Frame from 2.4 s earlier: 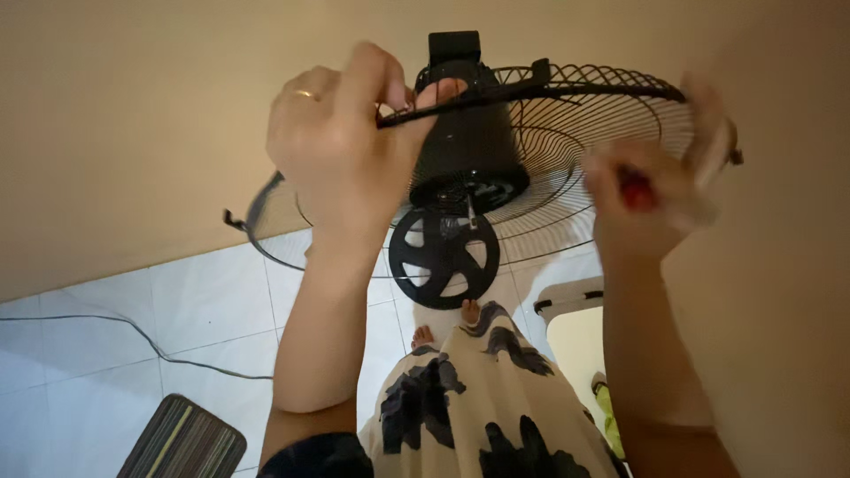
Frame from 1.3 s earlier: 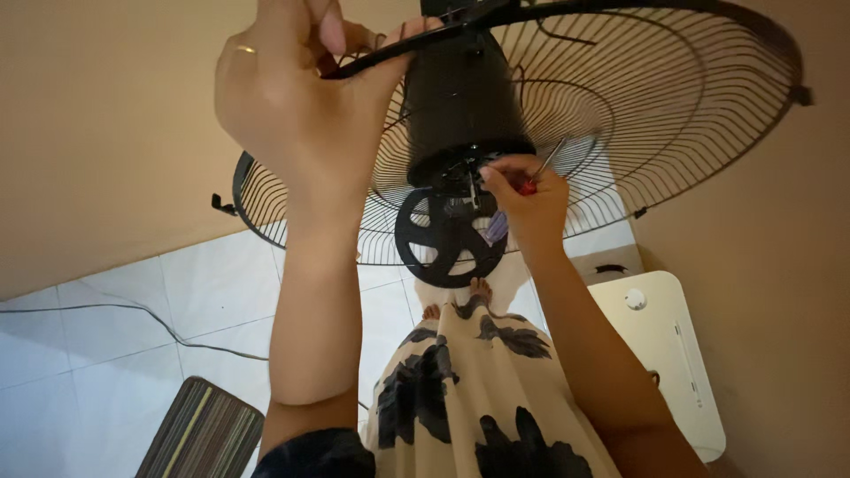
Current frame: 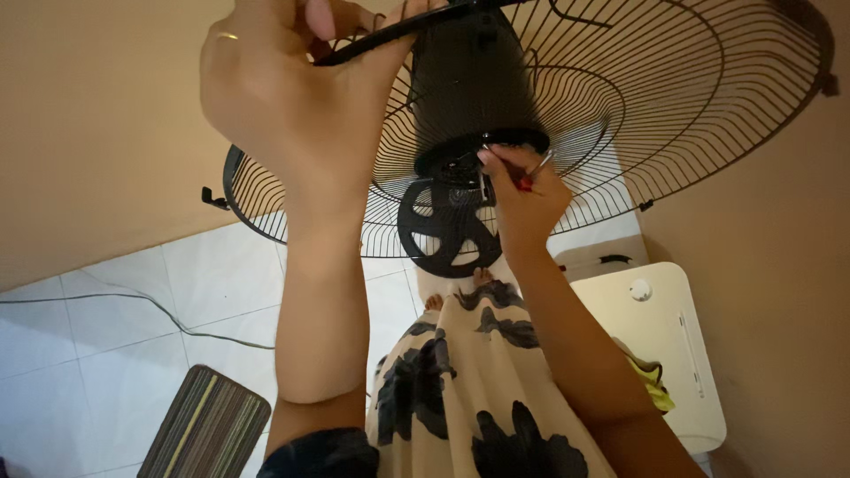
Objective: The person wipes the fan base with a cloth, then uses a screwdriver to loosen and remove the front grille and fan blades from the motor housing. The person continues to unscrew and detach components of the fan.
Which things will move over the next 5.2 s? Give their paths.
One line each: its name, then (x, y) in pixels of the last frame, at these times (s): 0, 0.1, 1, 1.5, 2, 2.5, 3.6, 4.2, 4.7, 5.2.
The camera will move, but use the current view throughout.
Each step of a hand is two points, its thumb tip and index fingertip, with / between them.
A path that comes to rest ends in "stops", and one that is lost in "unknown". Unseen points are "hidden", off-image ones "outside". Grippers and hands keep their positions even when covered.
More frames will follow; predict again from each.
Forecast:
purple and red screwdriver: (526, 182) (526, 182) (515, 187) (517, 185) (522, 186) (504, 201) (513, 165) (517, 172) (525, 165) (528, 166)
left hand: outside/(333, 44) outside/(335, 46) outside/(338, 40) (430, 3)/(341, 39) outside/(335, 43) outside/(306, 21) (396, 12)/(324, 52) (448, 10)/(357, 43) (461, 21)/(381, 55) (442, 66)/(379, 92)
right hand: (484, 155)/(496, 149) (486, 155)/(496, 149) (481, 155)/(492, 152) (482, 153)/(493, 151) (489, 158)/(496, 155) (487, 172)/(486, 164) (472, 148)/(480, 143) (482, 151)/(488, 146) (485, 144)/(495, 145) (489, 145)/(502, 150)

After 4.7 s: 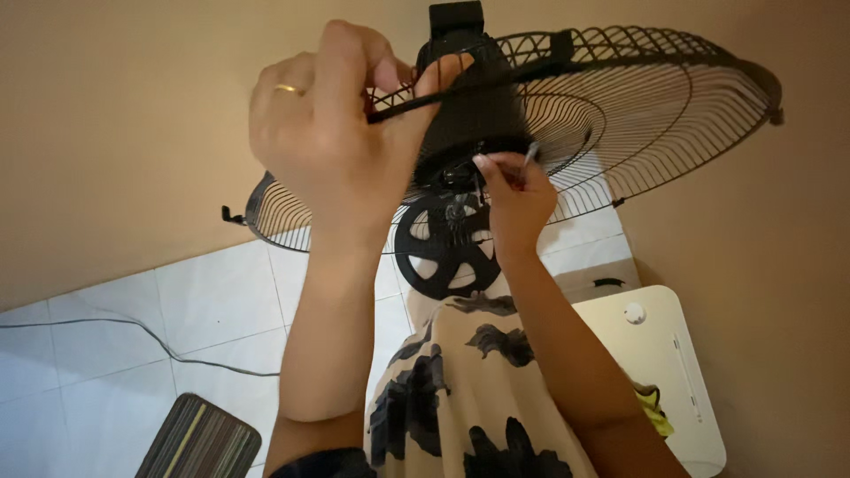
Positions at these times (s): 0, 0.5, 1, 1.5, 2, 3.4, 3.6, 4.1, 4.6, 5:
black wire fan grille: (494, 139) (496, 147) (487, 153) (489, 152) (505, 157) (507, 151) (501, 151) (496, 166) (490, 192) (491, 185)
purple and red screwdriver: (519, 179) (522, 180) (522, 183) (507, 197) (513, 191) (502, 186) (498, 186) (491, 205) (480, 243) (496, 225)
small metal screw: (479, 151) (479, 157) (478, 158) (477, 159) (476, 161) (485, 150) (480, 155) (470, 181) (466, 189) (462, 195)
left hand: (454, 49)/(388, 78) (439, 87)/(385, 110) (462, 171)/(488, 149) (462, 169)/(494, 145) (418, 131)/(367, 115) (384, 92)/(361, 101) (366, 103)/(346, 109) (321, 179)/(306, 175) (287, 199)/(278, 210) (299, 183)/(290, 195)
right hand: (481, 160)/(491, 161) (485, 162)/(498, 166) (487, 168)/(495, 168) (480, 171)/(490, 165) (481, 167)/(486, 165) (482, 157)/(490, 156) (476, 161)/(486, 160) (470, 194)/(477, 188) (462, 213)/(471, 213) (470, 205)/(472, 194)

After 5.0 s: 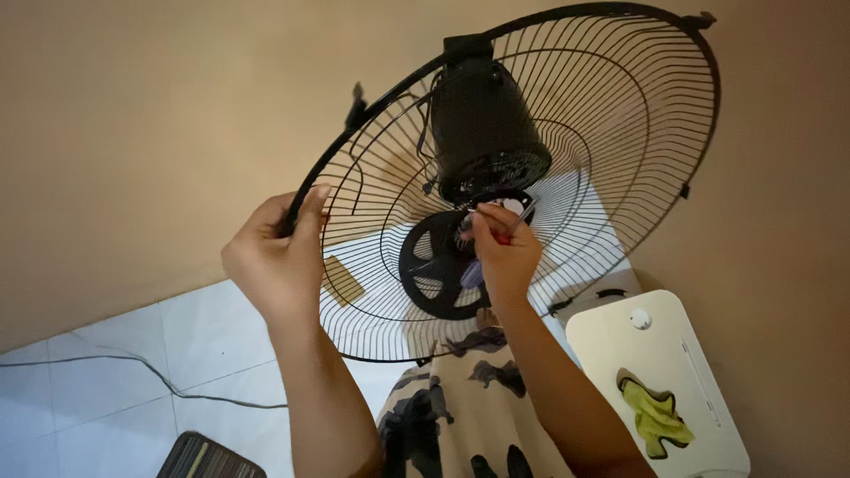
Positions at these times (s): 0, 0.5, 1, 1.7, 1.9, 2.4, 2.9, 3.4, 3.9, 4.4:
black wire fan grille: (502, 197) (548, 172) (551, 177) (528, 181) (530, 183) (534, 181) (537, 175) (536, 178) (519, 184) (510, 184)
purple and red screwdriver: (503, 239) (541, 225) (541, 230) (518, 239) (520, 242) (525, 239) (524, 232) (530, 224) (539, 227) (526, 245)
small metal screw: (471, 208) (505, 191) (503, 196) (500, 194) (504, 197) (506, 192) (504, 182) (504, 178) (508, 191) hidden
left hand: (320, 187)/(310, 198) (349, 140)/(334, 154) (354, 141)/(338, 154) (394, 145)/(375, 145) (414, 146)/(395, 148) (420, 153)/(402, 150) (440, 123)/(411, 131) (420, 104)/(404, 97) (490, 201)/(509, 187) (495, 195)/(499, 183)
right hand: (479, 219)/(481, 208) (507, 199)/(518, 189) (507, 204)/(517, 196) (503, 202)/(510, 201) (504, 203)/(516, 205) (510, 202)/(537, 213) (508, 191)/(536, 206) (506, 191)/(527, 202) (512, 193)/(528, 204) (527, 199)/(529, 211)

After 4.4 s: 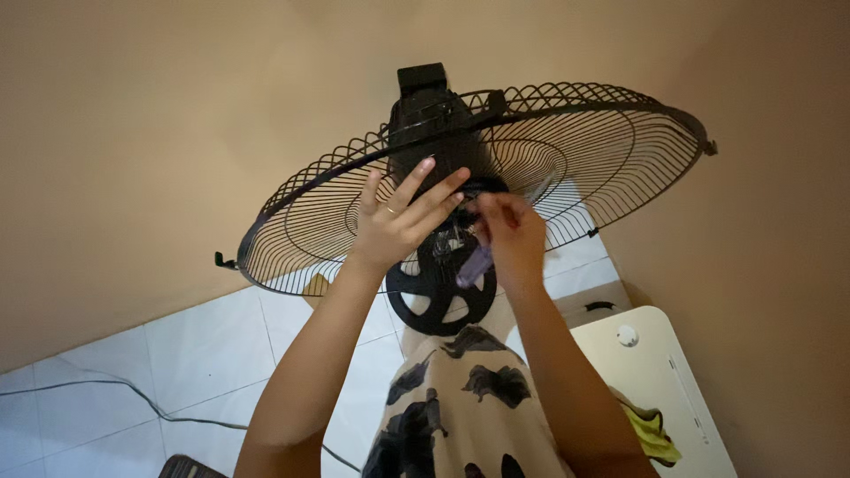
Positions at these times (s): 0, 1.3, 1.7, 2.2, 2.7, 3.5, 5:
black wire fan grille: (465, 189) (459, 183) (459, 184) (451, 187) (440, 184) (443, 198) (441, 198)
purple and red screwdriver: (489, 246) (472, 261) (472, 264) (491, 269) (487, 274) (485, 275) (473, 277)
left hand: (452, 200)/(454, 188) (443, 190)/(455, 174) (445, 188)/(456, 175) (450, 194)/(452, 187) (456, 205)/(455, 197) (445, 194)/(463, 153) (414, 208)/(432, 189)
right hand: (485, 201)/(489, 213) (471, 278)/(471, 253) (472, 276)/(469, 255) (493, 245)/(476, 239) (471, 276)/(475, 246) (499, 281)/(483, 283) (477, 259)/(459, 274)

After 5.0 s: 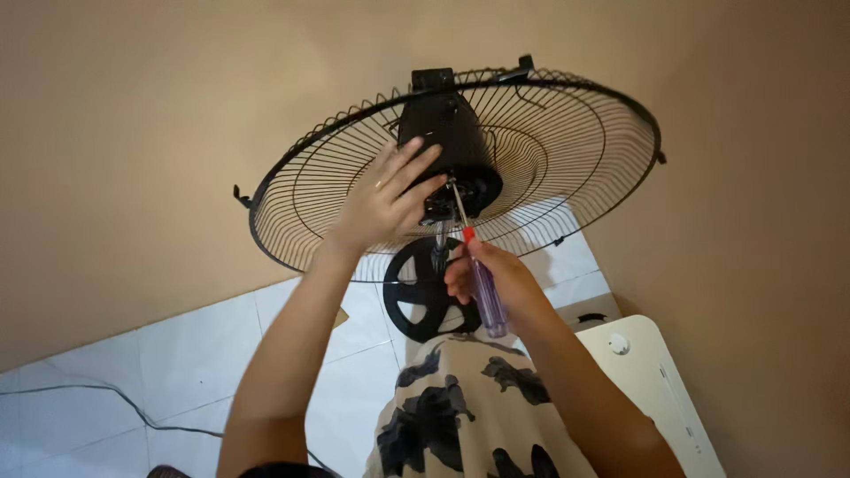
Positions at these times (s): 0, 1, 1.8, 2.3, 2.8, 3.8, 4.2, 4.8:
purple and red screwdriver: (475, 258) (478, 260) (479, 255) (477, 257) (473, 261) (476, 257) (485, 258) (502, 257)
small metal screw: (452, 179) (459, 186) (464, 180) (467, 182) (458, 185) (469, 180) (472, 185) (465, 183)
left hand: (424, 193)/(442, 174) (492, 315)/(496, 317) (489, 310)/(484, 308) (472, 307)/(500, 315) (490, 306)/(516, 325) (470, 302)/(499, 309) (498, 326)/(482, 323) (418, 93)/(420, 62)
right hand: (479, 240)/(462, 255) (474, 263)/(475, 262) (481, 257)/(471, 260) (484, 241)/(457, 247) (479, 250)/(460, 261) (486, 248)/(461, 266) (478, 267)/(473, 278) (493, 261)/(498, 269)

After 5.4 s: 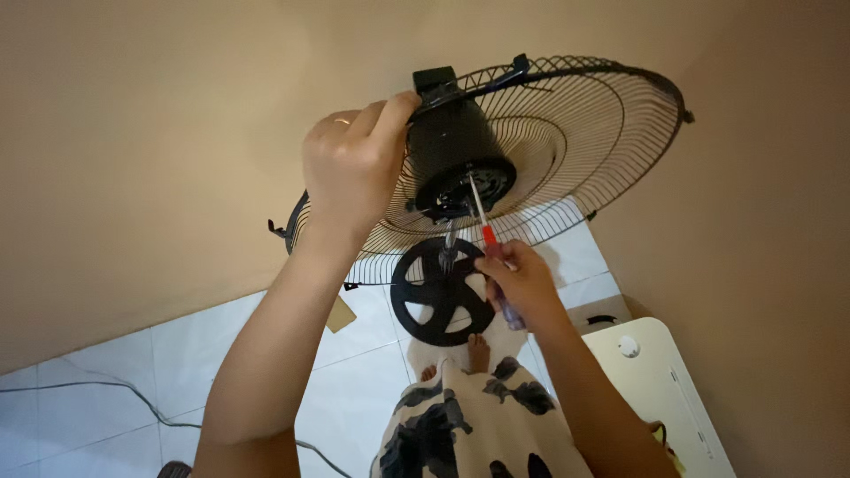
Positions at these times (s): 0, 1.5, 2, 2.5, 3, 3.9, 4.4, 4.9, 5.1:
right hand: (482, 255)/(488, 257) (502, 248)/(509, 254) (494, 251)/(495, 255) (494, 240)/(478, 257) (491, 252)/(506, 251) (486, 237)/(476, 259) (484, 250)/(497, 258) (479, 256)/(488, 253) (475, 244)/(469, 259)

